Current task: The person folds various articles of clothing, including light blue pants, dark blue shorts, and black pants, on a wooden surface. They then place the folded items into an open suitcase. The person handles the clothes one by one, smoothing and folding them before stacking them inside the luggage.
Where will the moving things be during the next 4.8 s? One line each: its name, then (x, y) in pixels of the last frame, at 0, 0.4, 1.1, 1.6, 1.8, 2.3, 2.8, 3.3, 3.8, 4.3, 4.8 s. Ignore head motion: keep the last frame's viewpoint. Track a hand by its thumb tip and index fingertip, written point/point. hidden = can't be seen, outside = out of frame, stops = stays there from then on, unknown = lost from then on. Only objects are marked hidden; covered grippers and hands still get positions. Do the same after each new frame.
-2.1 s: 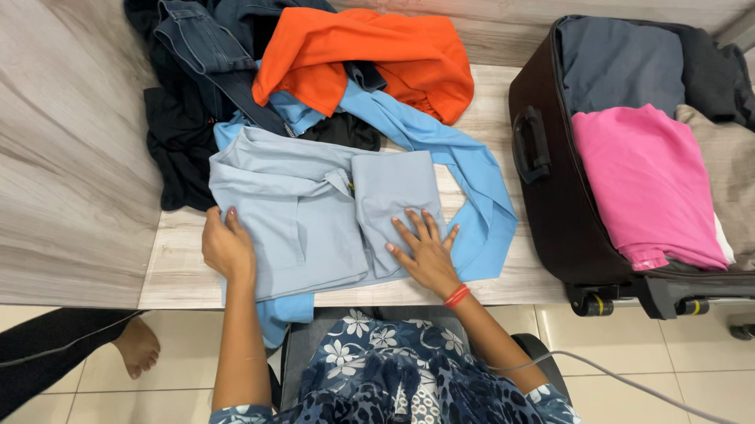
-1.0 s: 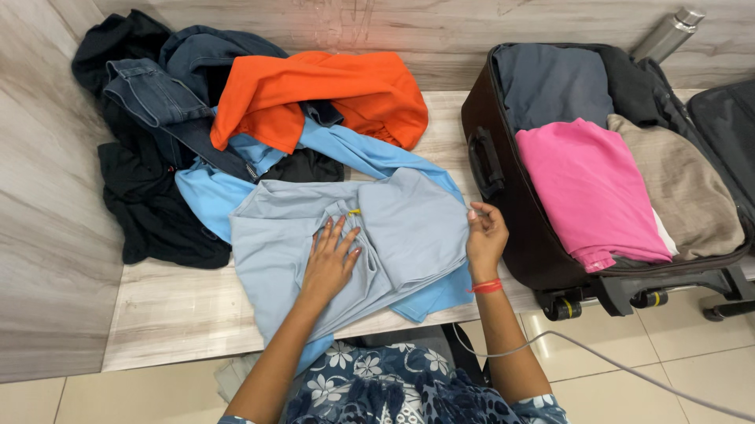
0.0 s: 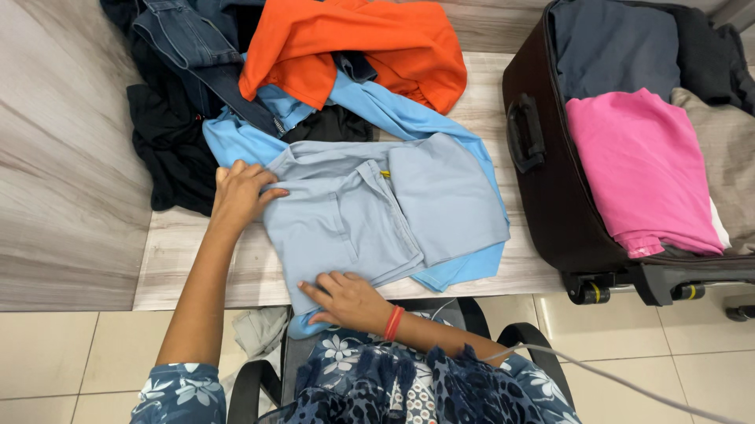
pale grey-blue pants: (380, 218) (370, 223) (387, 205) (428, 203) (421, 198) (432, 207) (688, 122) (626, 156) (653, 135) (649, 146) (648, 155)
left hand: (289, 196)/(275, 182) (255, 170)/(246, 174) (335, 128)/(340, 146) (426, 169)/(406, 145) (374, 171)/(355, 158) (373, 182)/(369, 188) (567, 74)/(582, 83) (604, 82)/(566, 69) (577, 82)/(581, 84) (697, 134)/(705, 109) (657, 151)/(666, 116)
right hand: (313, 322)/(303, 284) (291, 329)/(292, 319) (353, 261)/(362, 218) (465, 221)/(473, 194) (452, 212)/(475, 198) (453, 199)/(453, 182) outside (685, 123)/(693, 109) (593, 204)/(612, 158) (582, 221)/(614, 155) (576, 227)/(605, 159)

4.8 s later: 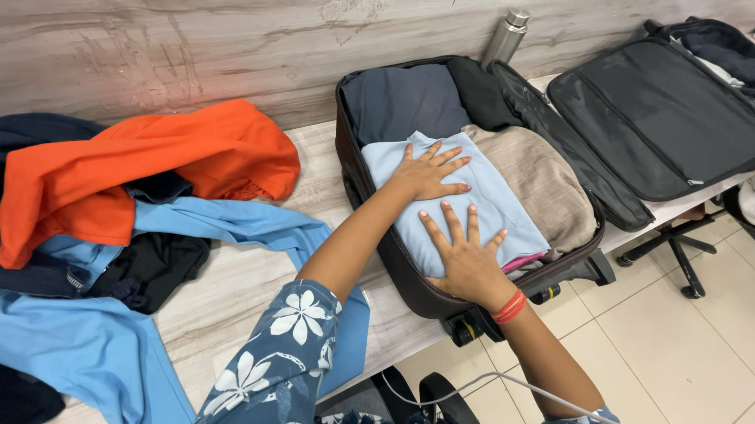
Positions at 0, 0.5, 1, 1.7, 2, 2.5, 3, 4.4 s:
pale grey-blue pants: (454, 203) (446, 218) (443, 219) (425, 197) (429, 202) (427, 216) (412, 262) (412, 262)
sky blue drawstring pants: (88, 347) (88, 347) (88, 347) (88, 347) (88, 347) (88, 347) (88, 347) (220, 252)
left hand: (467, 191)/(468, 158) (461, 190)/(450, 157) (460, 204)/(440, 163) (466, 296)/(471, 220) (460, 299)/(468, 222) (464, 283)/(451, 222) (345, 307)/(352, 274) (147, 358)/(148, 350)
right hand: (423, 281)/(423, 215) (448, 292)/(476, 226) (447, 300)/(472, 214) (421, 171)/(425, 142) (398, 180)/(405, 141) (367, 190)/(378, 146) (334, 191)/(333, 177) (385, 125)/(380, 121)

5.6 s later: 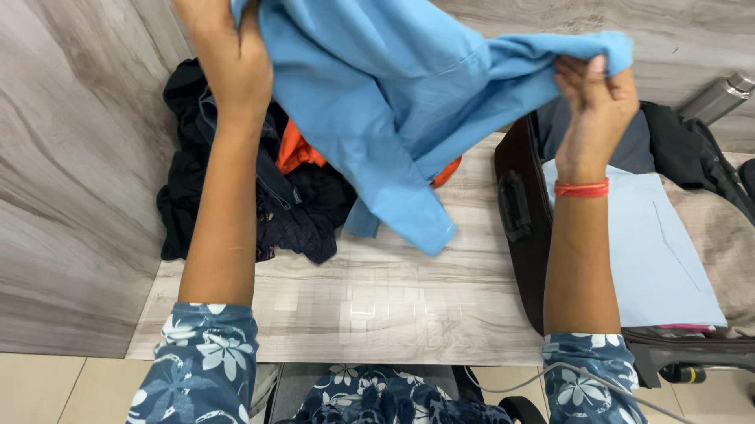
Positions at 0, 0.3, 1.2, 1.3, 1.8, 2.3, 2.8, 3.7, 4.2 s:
sky blue drawstring pants: (401, 94) (418, 178) (445, 187) (438, 170) (392, 249) (406, 242) (410, 271) (378, 237) (425, 186)
left hand: (255, 3)/outside (272, 248)/(291, 234) (333, 113)/(336, 98) (275, 128)/(282, 107) (330, 194)/(312, 188) (293, 179)/(301, 175) (242, 186)/(256, 193) (400, 125)/(413, 147) (312, 73)/(349, 56)
right hand: (597, 58)/(584, 49) (591, 136)/(591, 127) (663, 154)/(659, 144) (652, 160)/(656, 149) (487, 223)/(508, 203) (550, 226)/(547, 230) (619, 170)/(610, 175) (403, 212)/(425, 182) (571, 209)/(571, 208)

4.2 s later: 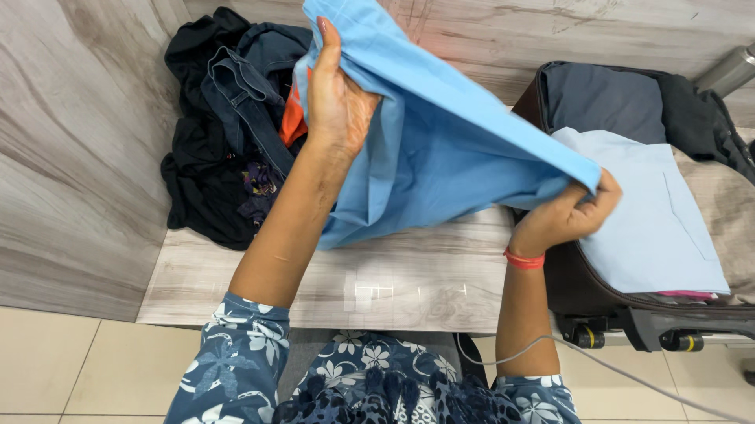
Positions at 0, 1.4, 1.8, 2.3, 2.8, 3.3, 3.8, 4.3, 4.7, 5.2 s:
sky blue drawstring pants: (436, 147) (336, 115) (325, 112) (317, 153) (336, 201) (327, 186) (358, 193) (320, 193) (304, 199) (305, 194)
left hand: (319, 26)/(356, 8) outside outside (99, 186)/(97, 183) (281, 218)/(248, 200) (419, 183)/(433, 171) (328, 102)/(335, 96) (247, 92)/(252, 98) (242, 99)/(250, 108) (220, 107)/(234, 115)
right hand: (587, 172)/(586, 171) (515, 161)/(519, 160) (536, 84)/(539, 78) (495, 222)/(497, 216) (462, 233)/(465, 230) (438, 210)/(443, 197) (460, 221)/(472, 197) (463, 293)/(437, 256) (396, 274)/(389, 258) (409, 241)/(403, 224)

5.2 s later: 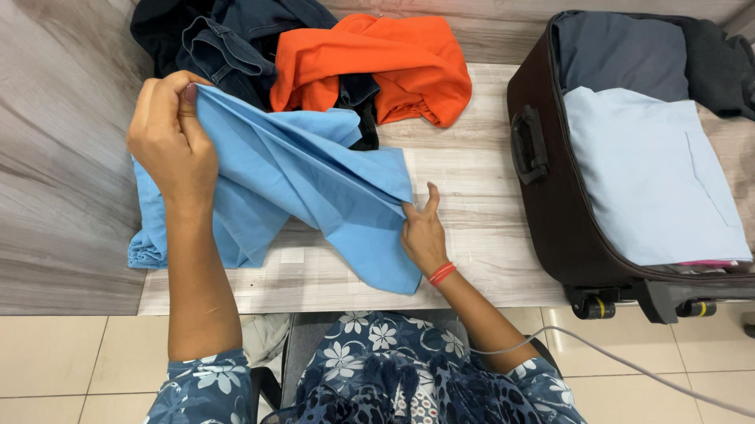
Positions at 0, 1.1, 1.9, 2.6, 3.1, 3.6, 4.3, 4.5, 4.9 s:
sky blue drawstring pants: (295, 177) (298, 189) (331, 177) (448, 190) (432, 190) (399, 200) (413, 208) (414, 213) (412, 197)
left hand: (185, 85)/(203, 93) (192, 136)/(205, 140) (189, 120)/(200, 125) (385, 232)/(374, 203) (251, 223)/(214, 208) (231, 192)/(222, 189) (372, 225)/(376, 200) (372, 226)/(376, 201) (371, 224)/(365, 191)
right hand: (411, 219)/(404, 202) (448, 221)/(445, 212) (539, 119)/(530, 111) unknown

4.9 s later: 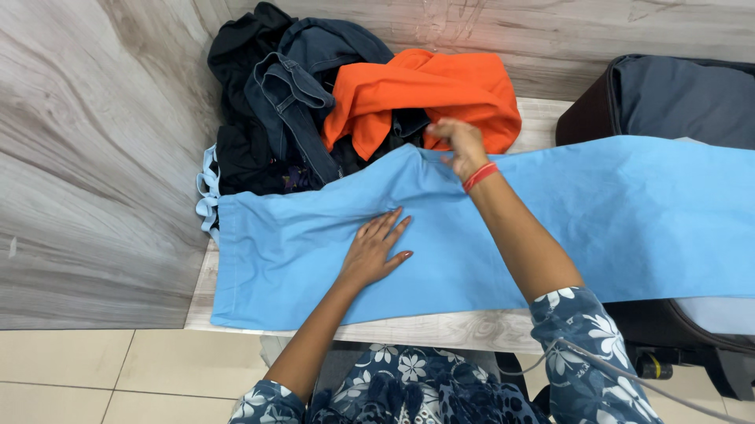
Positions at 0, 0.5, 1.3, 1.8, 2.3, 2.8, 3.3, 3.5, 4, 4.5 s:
sky blue drawstring pants: (454, 230) (461, 238) (465, 262) (483, 261) (521, 256) (534, 253) (530, 245) (545, 253) (561, 228) (562, 238)
left hand: (411, 254)/(408, 220) (314, 204)/(278, 160) (247, 242)/(249, 223) (249, 263)/(222, 257) (438, 272)/(436, 233) (397, 222)/(389, 199) (404, 222)/(394, 220) (403, 219)/(390, 209) (399, 218)/(377, 205) (355, 233)/(354, 237)
right hand: (436, 130)/(439, 122) (446, 196)/(433, 143) (479, 238)/(466, 214) (382, 283)/(379, 245) (490, 224)/(447, 211) (458, 234)/(457, 224) (535, 231)/(552, 218) (449, 250)/(460, 224) (534, 237)/(536, 228) (458, 257)/(472, 211)

